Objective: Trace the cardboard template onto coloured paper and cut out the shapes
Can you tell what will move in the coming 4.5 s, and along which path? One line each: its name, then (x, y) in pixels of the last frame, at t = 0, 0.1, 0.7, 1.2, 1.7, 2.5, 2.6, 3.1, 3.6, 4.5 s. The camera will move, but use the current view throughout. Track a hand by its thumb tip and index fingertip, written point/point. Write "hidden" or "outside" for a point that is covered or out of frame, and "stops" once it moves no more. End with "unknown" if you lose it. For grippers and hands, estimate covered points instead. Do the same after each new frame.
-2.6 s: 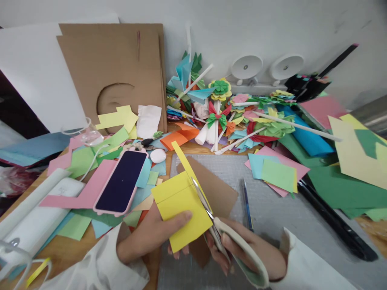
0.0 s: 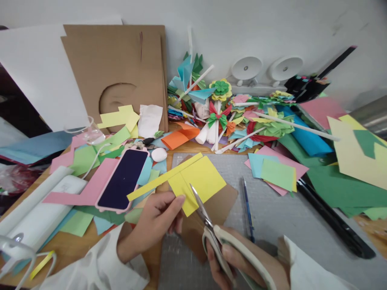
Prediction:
yellow paper sheet: (195, 182) (195, 183) (196, 183) (196, 183) (193, 181) (199, 189) (198, 189) (204, 198) (200, 205) (194, 203)
left hand: (186, 196)/(179, 224) (187, 197)/(180, 225) (188, 197)/(179, 225) (187, 197)/(179, 225) (186, 196)/(178, 224) (192, 205)/(178, 233) (191, 205)/(178, 233) (197, 213)/(186, 240) (187, 205)/(178, 238) (184, 201)/(182, 233)
right hand: (224, 248)/(214, 259) (223, 247)/(214, 257) (226, 251)/(214, 260) (226, 252)/(214, 260) (221, 245)/(214, 256) (221, 249)/(211, 256) (220, 249)/(213, 253) (224, 248)/(210, 253) (222, 258)/(214, 263) (219, 253)/(211, 259)

